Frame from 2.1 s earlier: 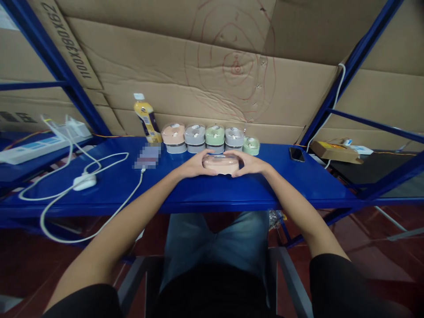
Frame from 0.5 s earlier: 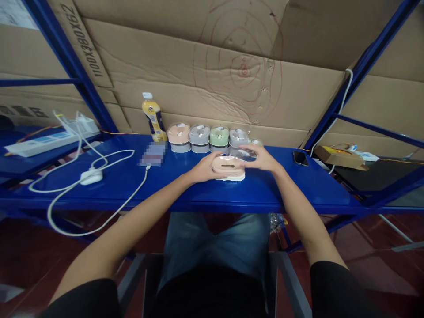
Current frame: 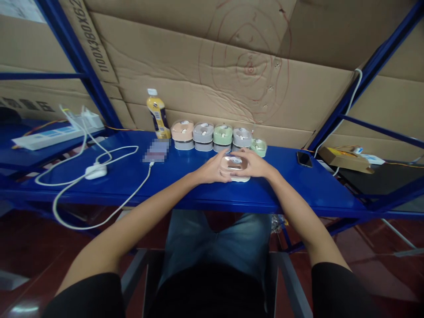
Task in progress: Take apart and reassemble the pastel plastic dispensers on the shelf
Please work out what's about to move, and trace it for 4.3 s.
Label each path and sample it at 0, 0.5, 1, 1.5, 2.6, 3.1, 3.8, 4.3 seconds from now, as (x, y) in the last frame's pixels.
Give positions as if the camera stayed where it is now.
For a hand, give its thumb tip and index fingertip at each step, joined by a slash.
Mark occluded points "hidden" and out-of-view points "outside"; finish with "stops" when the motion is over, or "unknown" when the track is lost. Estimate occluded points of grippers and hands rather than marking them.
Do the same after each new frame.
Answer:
pink plastic dispenser: (235, 166) (234, 167) (254, 173) (278, 151) (275, 148) stops
green plastic dispenser: (259, 148) (259, 148) (259, 148) (259, 148) (250, 169) (231, 168) (216, 155) (229, 164)
left hand: (231, 181)/(231, 148) (232, 183)/(231, 148) (230, 180)/(230, 156) (230, 178)/(231, 160) (232, 182)/(230, 154) (231, 183)/(229, 153) (217, 161)/(213, 159) (230, 174)/(225, 151)
right hand: (231, 176)/(227, 155) (231, 177)/(226, 158) (254, 185)/(254, 162) (273, 156)/(283, 148) (242, 170)/(247, 155) (227, 177)/(226, 158) (250, 167)/(254, 154) (244, 162)/(243, 146)

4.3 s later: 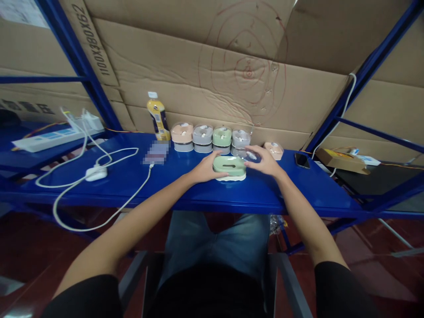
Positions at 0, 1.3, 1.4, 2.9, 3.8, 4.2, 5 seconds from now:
green plastic dispenser: (229, 165) (260, 158) (257, 154) (257, 148) stops
grey plastic dispenser: (241, 138) (241, 138) (241, 138) (224, 162) (211, 155) (218, 158) (226, 166)
left hand: (229, 175)/(224, 153) (225, 173)/(225, 162) (225, 173)/(225, 162) (222, 173)/(219, 151) (212, 161)/(208, 161) (218, 167)/(215, 153) (225, 182)/(223, 153)
right hand: (243, 163)/(241, 148) (261, 165)/(266, 157) (262, 157)/(265, 152) (226, 177)/(223, 155) (245, 167)/(246, 154) (244, 160)/(246, 146) (224, 177)/(221, 157)

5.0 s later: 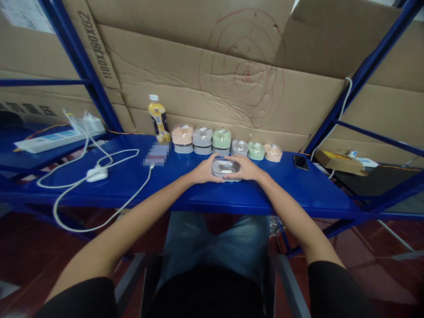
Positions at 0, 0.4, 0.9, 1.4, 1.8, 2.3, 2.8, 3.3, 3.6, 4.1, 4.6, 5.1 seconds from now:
grey plastic dispenser: (225, 167) (226, 168) (264, 134) (272, 144) (273, 145) stops
green plastic dispenser: (222, 138) (222, 138) (222, 138) (222, 138) (222, 137) (226, 139) (229, 166) (227, 170) (229, 168) (222, 160) (228, 167) (227, 167)
left hand: (225, 183)/(223, 155) (224, 183)/(222, 155) (221, 169)/(217, 152) (221, 167)/(220, 151) (224, 152)/(229, 133) (221, 150)/(231, 136) (217, 174)/(229, 160) (224, 181)/(224, 154) (226, 175)/(228, 170) (220, 166)/(219, 157) (227, 182)/(224, 150) (224, 182)/(225, 153)
right hand: (224, 179)/(221, 159) (224, 180)/(220, 159) (257, 141)/(270, 129) (265, 145)/(283, 140) (270, 146)/(287, 142) (275, 136)/(286, 131) (227, 178)/(226, 156) (231, 166)/(232, 153) (248, 149)/(250, 145) (240, 159)/(243, 147) (224, 177)/(223, 157) (228, 184)/(223, 158)

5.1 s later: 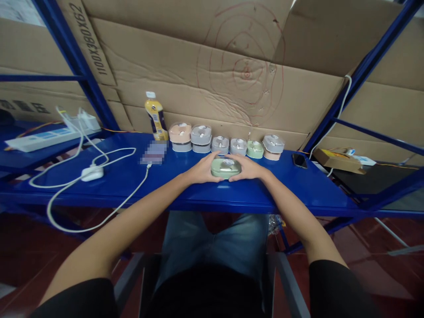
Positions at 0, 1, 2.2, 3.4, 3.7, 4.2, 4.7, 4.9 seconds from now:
green plastic dispenser: (226, 166) (255, 140) stops
grey plastic dispenser: (220, 144) (220, 149) (230, 170) (228, 166) (228, 169) (218, 163) (221, 145) (221, 145)
left hand: (223, 181)/(224, 152) (227, 162)/(224, 150) (227, 181)/(232, 172) (226, 182)/(225, 152) (228, 185)/(228, 154) (215, 176)/(214, 158) (216, 145)/(216, 133) (212, 148)/(212, 128)
right hand: (227, 183)/(221, 157) (249, 142)/(262, 136) (244, 153)/(246, 147) (225, 178)/(223, 156) (225, 179)/(222, 159) (230, 163)/(230, 152) (233, 158)/(234, 155) (233, 159)/(234, 156)

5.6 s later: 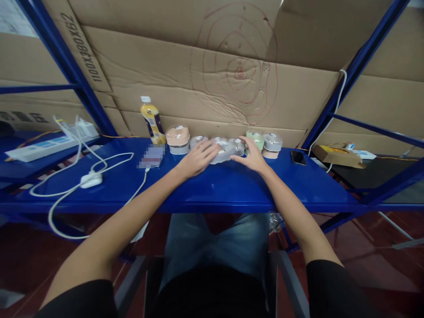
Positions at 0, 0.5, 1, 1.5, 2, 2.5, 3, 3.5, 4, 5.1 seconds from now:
grey plastic dispenser: (221, 150) (225, 170) (223, 170) (207, 155) (223, 167) (222, 167) (223, 165) (230, 136) (236, 139) (236, 139)
grey plastic dispenser: (197, 143) (197, 143) (197, 143) (197, 143) (197, 143) (197, 143) (197, 143) (197, 143) (197, 143) (228, 167)
left hand: (209, 161)/(221, 152) (221, 183)/(224, 159) (220, 181)/(223, 169) (206, 161)/(203, 157) (221, 182)/(219, 154) (223, 181)/(221, 153) (221, 180)/(221, 156) (238, 142)/(226, 130) (226, 132)/(219, 127) (229, 182)/(229, 154)
right hand: (229, 158)/(234, 139) (225, 181)/(219, 159) (234, 155)/(240, 139) (238, 155)/(244, 141) (224, 178)/(219, 157) (223, 181)/(215, 158) (226, 178)/(221, 153) (259, 133)/(253, 139) (260, 132)/(251, 136) (225, 180)/(220, 156)

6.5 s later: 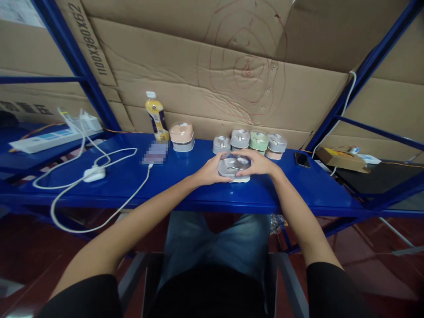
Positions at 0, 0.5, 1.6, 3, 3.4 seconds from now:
grey plastic dispenser: (233, 165) (232, 167) (206, 164) (203, 143) (203, 143)
pink plastic dispenser: (182, 133) (182, 133) (182, 133) (190, 125) (228, 166)
left hand: (233, 182)/(230, 154) (233, 182)/(230, 149) (213, 178)/(211, 163) (200, 133)/(185, 119) (226, 180)/(229, 152)
right hand: (235, 177)/(228, 155) (230, 180)/(221, 158) (223, 169)/(221, 158) (227, 164)/(226, 157) (226, 181)/(223, 154)

